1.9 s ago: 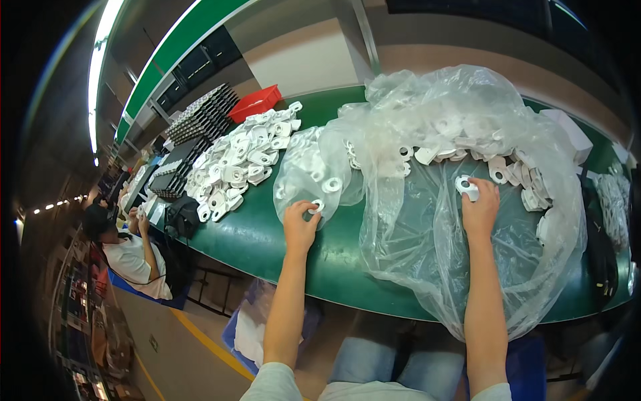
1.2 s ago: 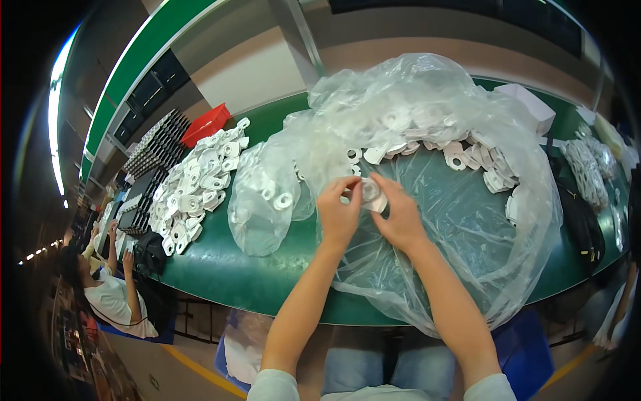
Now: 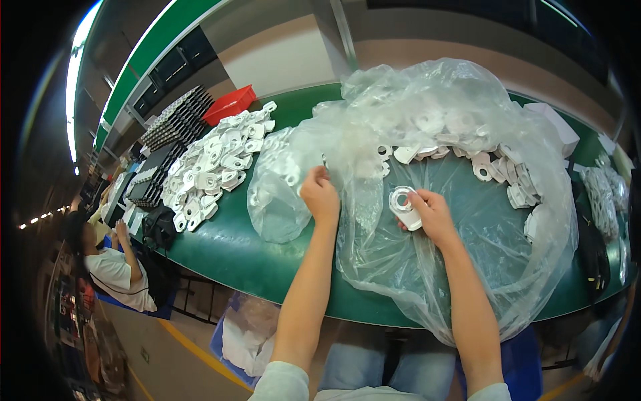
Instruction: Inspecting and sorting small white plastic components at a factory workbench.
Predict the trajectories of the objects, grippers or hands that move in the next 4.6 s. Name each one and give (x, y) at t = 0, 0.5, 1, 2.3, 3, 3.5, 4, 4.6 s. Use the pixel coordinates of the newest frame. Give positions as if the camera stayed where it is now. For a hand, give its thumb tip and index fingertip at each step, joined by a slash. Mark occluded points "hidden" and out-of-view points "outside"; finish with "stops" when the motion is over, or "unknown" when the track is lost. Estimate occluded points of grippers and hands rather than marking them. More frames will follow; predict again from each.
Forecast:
thin white plastic ring: hidden hidden (318, 171) (397, 198) (374, 207) (400, 196) (400, 199) (397, 201)
left hand: (320, 178)/(325, 167) (328, 166)/(327, 163) (307, 169)/(311, 172) (397, 220)/(404, 207) (383, 203)/(388, 188) (388, 199)/(390, 194) stops
right hand: (411, 193)/(406, 204) (408, 193)/(403, 205) (413, 187)/(406, 200) (410, 182)/(397, 199) (420, 185)/(403, 186) (416, 188)/(401, 191) (413, 190)/(398, 194) (407, 193)/(395, 198)

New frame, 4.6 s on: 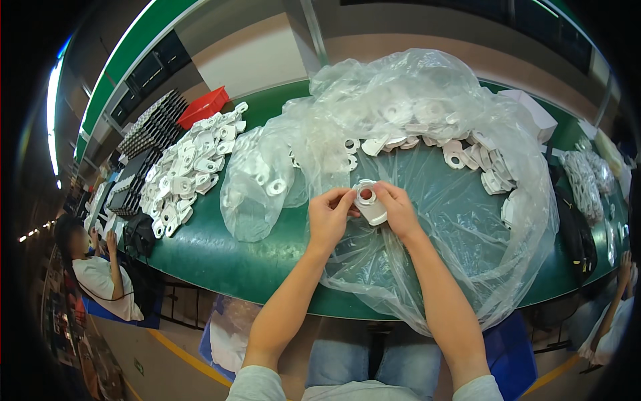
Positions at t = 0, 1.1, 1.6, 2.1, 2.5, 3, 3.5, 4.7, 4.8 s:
white plastic housing with hole: (371, 204) (367, 213) (372, 208) (241, 206) hidden hidden hidden hidden hidden
white plastic housing with hole: (453, 155) (453, 155) (453, 155) (453, 155) (453, 155) (458, 152) (436, 163) (446, 170) (433, 171)
round white plastic insert: (276, 186) (276, 186) (276, 186) (276, 186) (276, 186) (276, 186) (276, 186) (258, 215) (270, 213)
left hand: (352, 191)/(357, 192) (355, 198)/(355, 192) (366, 203)/(363, 190) (221, 194)/(223, 193) (226, 186)/(233, 186) (261, 206)/(257, 198) (277, 206)/(270, 192) (242, 208)/(247, 205) (253, 206)/(258, 203)
right hand: (375, 186)/(363, 192) (367, 195)/(363, 204) (379, 182)/(370, 194) (380, 183)/(371, 189) (384, 182)/(377, 186) (445, 165)/(452, 160) (434, 183)/(438, 174) (451, 168)/(448, 161) (434, 169)/(431, 160)

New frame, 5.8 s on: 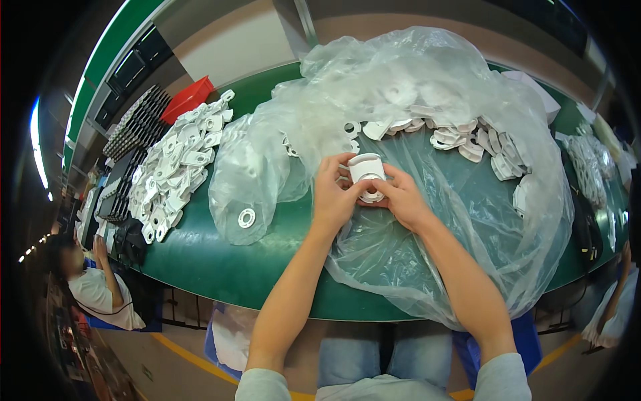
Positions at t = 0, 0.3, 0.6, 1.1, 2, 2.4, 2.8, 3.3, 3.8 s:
thin white plastic ring: hidden hidden (296, 145) (273, 170) (371, 183) (374, 186) (375, 186) (370, 190) (369, 189)
left hand: (368, 179)/(355, 156) (288, 160)/(288, 153) (299, 159)/(299, 150) (278, 162)/(278, 160) (363, 175)/(361, 175) (365, 178)/(356, 165) (367, 177)/(357, 163) (362, 182)/(358, 176) (361, 181)/(356, 179)
right hand: (374, 177)/(365, 167) (384, 167)/(374, 163) (387, 165)/(376, 163) (393, 161)/(376, 160) (378, 171)/(370, 162) (379, 172)/(371, 164) (380, 169)/(369, 166) stops

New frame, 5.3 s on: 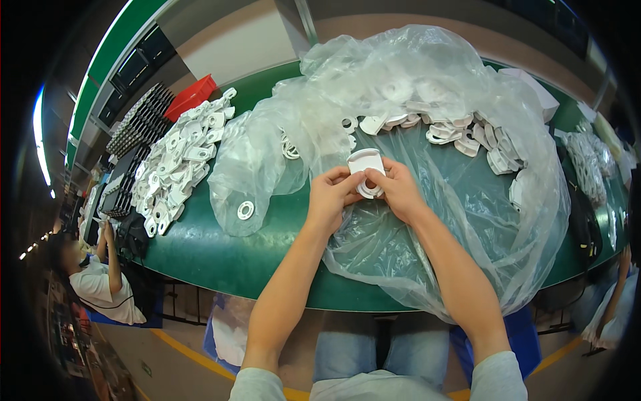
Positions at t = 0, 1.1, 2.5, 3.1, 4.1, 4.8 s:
white plastic housing with hole: (368, 171) (353, 197) (359, 182) (360, 182) (358, 186) (357, 188)
thin white plastic ring: (369, 186) (344, 187) (335, 174) (326, 175) (355, 173) (350, 179)
left hand: (359, 173)/(361, 170) (351, 170)/(350, 162) (341, 167)/(337, 167) (341, 165)/(339, 160) (346, 171)/(348, 162) (344, 189)/(344, 169)
right hand: (366, 170)/(362, 166) (355, 195)/(353, 175) (361, 186)/(350, 175) (359, 184)/(353, 171) (362, 169)/(357, 182) (368, 165)/(353, 181)

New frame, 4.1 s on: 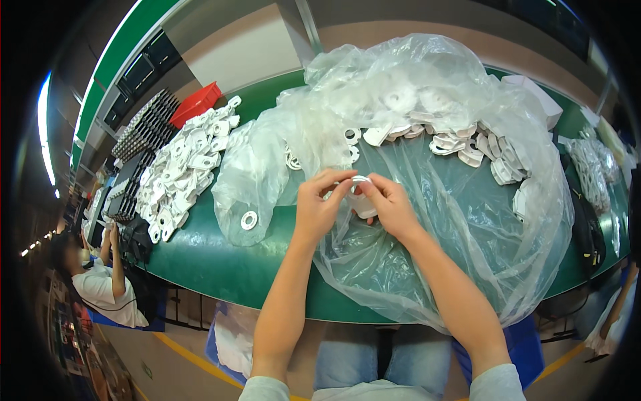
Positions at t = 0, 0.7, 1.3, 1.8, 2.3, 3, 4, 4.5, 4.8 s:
white plastic housing with hole: (376, 135) (376, 135) (376, 135) (376, 135) (376, 136) (367, 185) (387, 186) (383, 188) (382, 191)
round white plastic insert: (249, 220) (249, 220) (249, 220) (249, 220) (250, 224) (362, 174) (380, 176) (376, 179) (374, 182)
thin white plastic ring: hidden hidden hidden hidden hidden hidden (293, 167) (277, 166) (294, 166)
left hand: (349, 183)/(352, 174) (348, 200)/(347, 180) (179, 185)/(176, 179) (242, 222)/(238, 217) (260, 226)/(255, 220) (349, 194)/(360, 182) (295, 174)/(294, 162) (280, 160)/(278, 155) (284, 155)/(290, 149)
right hand: (365, 181)/(360, 194) (371, 176)/(357, 192) (373, 179)/(362, 190) (405, 173)/(400, 148) (386, 167)/(380, 136) (378, 192)/(385, 173) (393, 173)/(388, 174) (390, 174)/(386, 176) (389, 175)/(382, 179)

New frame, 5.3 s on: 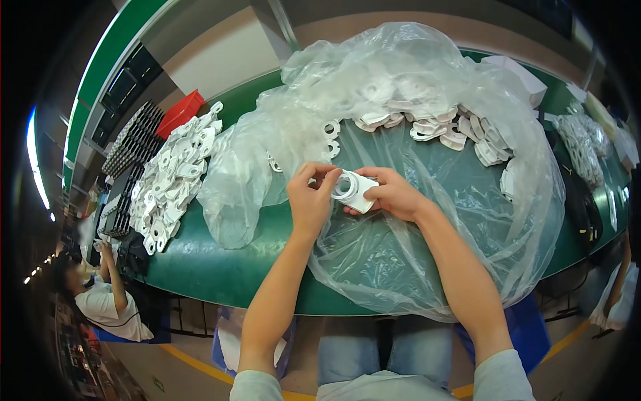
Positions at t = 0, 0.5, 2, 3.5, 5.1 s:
white plastic housing with hole: (355, 191) (358, 194) (356, 183) (352, 197) (170, 224)
left hand: (335, 171)/(334, 171) (342, 176)/(339, 173) (334, 175)/(338, 170) (338, 186)/(342, 176) (168, 230)/(165, 226)
right hand: (368, 199)/(345, 180) (364, 198)/(344, 182) (353, 186)/(346, 173) (349, 181)/(346, 195) (355, 172)/(349, 195)

